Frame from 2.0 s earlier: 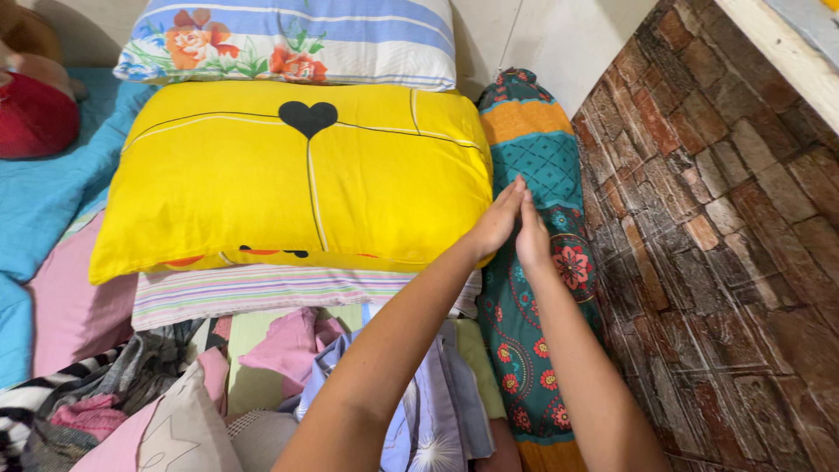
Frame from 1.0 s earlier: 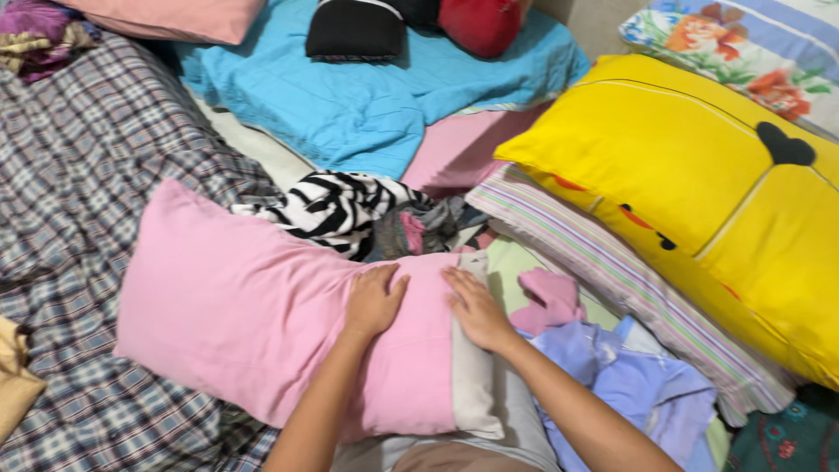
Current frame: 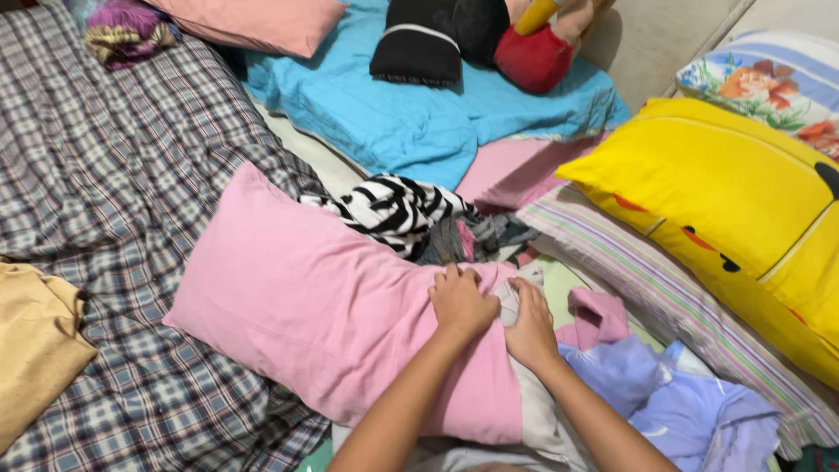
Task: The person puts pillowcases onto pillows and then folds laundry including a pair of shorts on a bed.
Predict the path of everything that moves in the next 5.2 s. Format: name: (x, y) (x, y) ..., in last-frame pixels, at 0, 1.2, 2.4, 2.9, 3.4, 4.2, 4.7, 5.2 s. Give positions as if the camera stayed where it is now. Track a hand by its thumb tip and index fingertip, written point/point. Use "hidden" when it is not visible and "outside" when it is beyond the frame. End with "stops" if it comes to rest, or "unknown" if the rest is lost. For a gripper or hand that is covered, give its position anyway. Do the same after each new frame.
pink pillowcase: (341, 312) (327, 299) (308, 291) (301, 288) (295, 275) (316, 280) (275, 270) (268, 281)
light grey star-print pillow: (387, 330) (395, 321) (385, 313) (435, 343) (435, 328) (462, 319) (436, 298) (439, 299)
left hand: (488, 298)/(475, 281) (452, 365)/(435, 326) (410, 356)/(405, 323) (439, 310)/(425, 280) (424, 267)/(419, 255) (477, 281)/(464, 248) (368, 236)/(355, 220) (407, 228)/(393, 229)
right hand: (489, 315)/(511, 279) (491, 369)/(523, 361) (460, 335)/(474, 334) (501, 307)/(517, 280) (499, 256)/(513, 270) (500, 306)/(523, 288) (508, 338)/(542, 340) (518, 335)/(544, 299)

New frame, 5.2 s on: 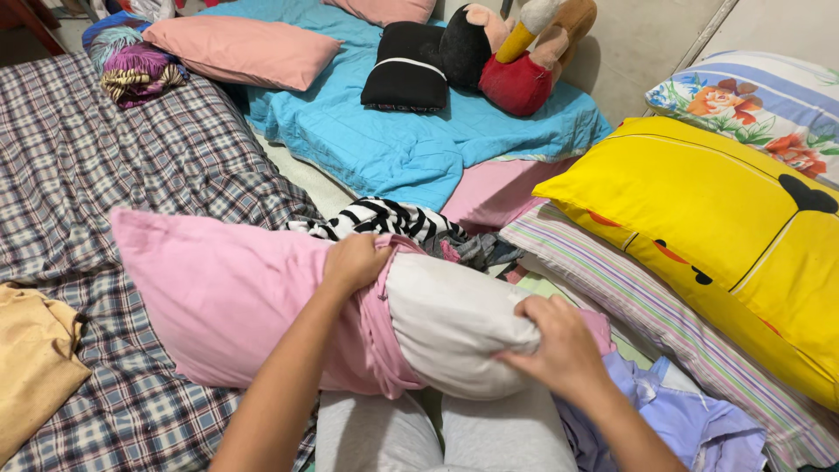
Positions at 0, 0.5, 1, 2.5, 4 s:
pink pillowcase: (256, 302) (281, 409) (277, 405) (304, 362) (309, 341)
light grey star-print pillow: (422, 317) (441, 354) (451, 370) (468, 363) (450, 343)
left hand: (391, 247)/(379, 249) (409, 430)/(396, 400) (418, 313)/(396, 300) (423, 308)/(388, 293) (415, 402)/(379, 385)
right hand: (495, 352)/(520, 316) (479, 335)/(482, 314) (431, 295)/(440, 293) (426, 310)/(433, 286) (427, 347)/(413, 333)

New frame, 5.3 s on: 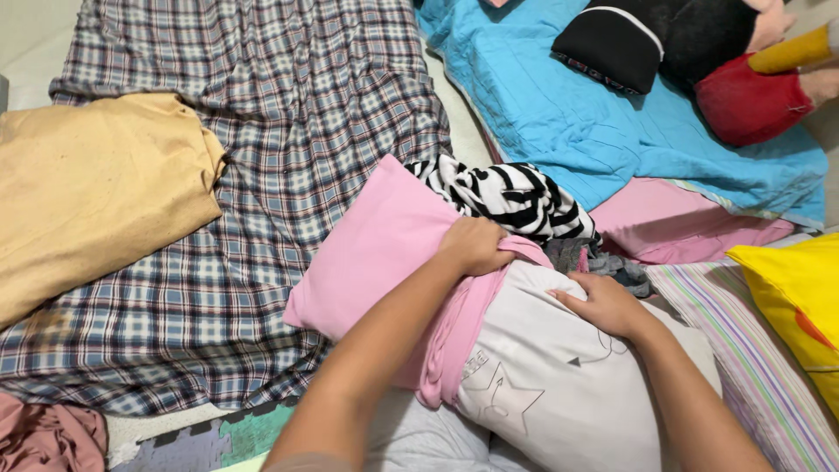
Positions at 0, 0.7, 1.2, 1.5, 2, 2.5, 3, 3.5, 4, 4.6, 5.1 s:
pink pillowcase: (387, 262) (410, 301) (364, 288) (356, 294) (314, 290) (320, 281) (333, 270) (342, 272) (352, 262) (349, 261) (321, 262)
light grey star-print pillow: (544, 361) (585, 411) (552, 409) (546, 412) (515, 392) (495, 374) (503, 366) (506, 378) (524, 370) (510, 380) (488, 367)
left hand: (512, 255)/(499, 245) (411, 402)/(391, 387) (349, 360)/(338, 335) (455, 347)/(424, 295) (385, 238)/(382, 235) (421, 259)/(397, 243) (426, 217)/(426, 216) (380, 346)/(340, 302) (347, 341)/(343, 333) (357, 310)/(319, 280) (424, 230)/(417, 221)
right hand: (554, 295)/(567, 279) (473, 447)/(478, 432) (461, 455)/(472, 445) (515, 371)/(516, 350) (488, 325)/(495, 301) (455, 271)/(474, 273) (470, 290)/(477, 294) (461, 301)/(470, 281) (390, 374)/(409, 350) (434, 333)/(449, 318) (493, 276)/(497, 292)

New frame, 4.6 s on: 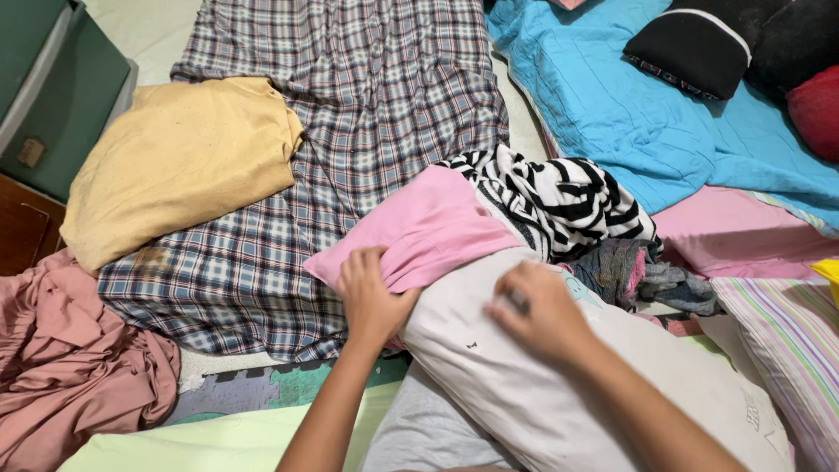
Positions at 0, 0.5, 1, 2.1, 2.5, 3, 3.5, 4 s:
pink pillowcase: (413, 236) (385, 238) (415, 232) (374, 235) (415, 243) (396, 261) (361, 265) (392, 288)
light grey star-print pillow: (564, 367) (540, 358) (632, 393) (619, 364) (668, 375) (584, 387) (559, 384) (574, 409)
left hand: (417, 282)/(384, 251) (485, 215)/(479, 206) (421, 282)/(399, 270) (487, 238)/(464, 235) (463, 304)/(447, 292) (497, 277)/(478, 239) (468, 260)/(450, 249) (479, 280)/(464, 259)
right hand: (490, 311)/(506, 299) (553, 269)/(555, 286) (528, 372)/(541, 350) (607, 326)/(635, 289) (654, 448)/(643, 412) (510, 277)/(516, 249) (469, 283)/(471, 255) (483, 310)/(490, 278)

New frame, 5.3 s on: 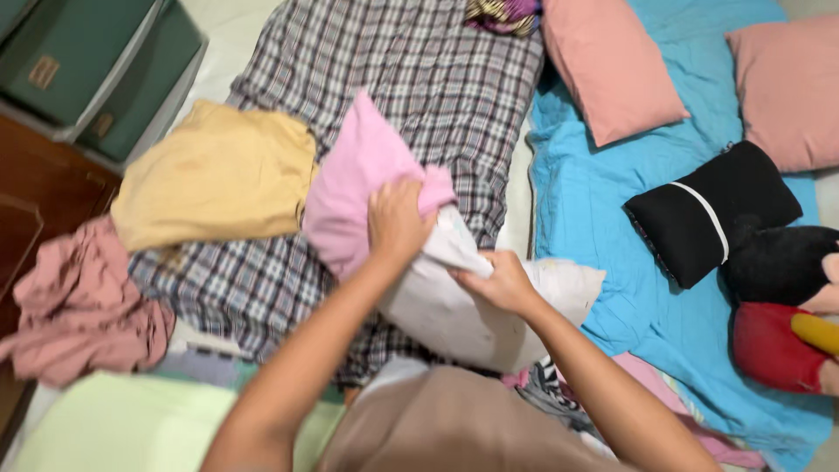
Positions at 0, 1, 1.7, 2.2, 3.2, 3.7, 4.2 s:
pink pillowcase: (361, 184) (377, 185) (412, 214) (406, 239) (382, 233) (368, 260) (360, 238)
light grey star-print pillow: (472, 304) (490, 298) (514, 317) (512, 305) (489, 308) (489, 330) (493, 330)
left hand: (437, 209)/(422, 187) (431, 191)/(427, 177) (429, 196)/(425, 178) (423, 226)/(409, 207) (397, 248)/(365, 220) (404, 241)/(387, 219) (374, 255)/(357, 228)
right hand: (457, 273)/(460, 268) (469, 261)/(474, 259) (489, 296)/(494, 293) (481, 294)/(486, 288) (464, 296)/(471, 292) (474, 276)/(486, 269) (468, 300)/(485, 296)

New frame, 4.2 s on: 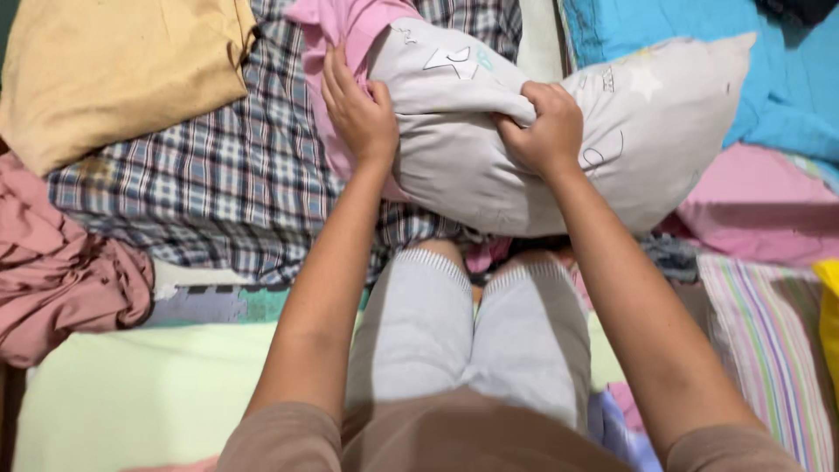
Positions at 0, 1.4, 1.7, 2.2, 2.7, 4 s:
pink pillowcase: (343, 59) (378, 115) (336, 104) (347, 134) outside outside
light grey star-print pillow: (531, 144) (545, 207) (544, 187) (546, 207) outside outside
left hand: (368, 82)/(337, 44) (380, 155)/(335, 91) (435, 86)/(378, 66) (434, 86)/(421, 92) outside outside
right hand: (496, 111)/(516, 102) (461, 183)/(477, 143) (469, 100)/(472, 91) (461, 116)/(489, 144) outside outside

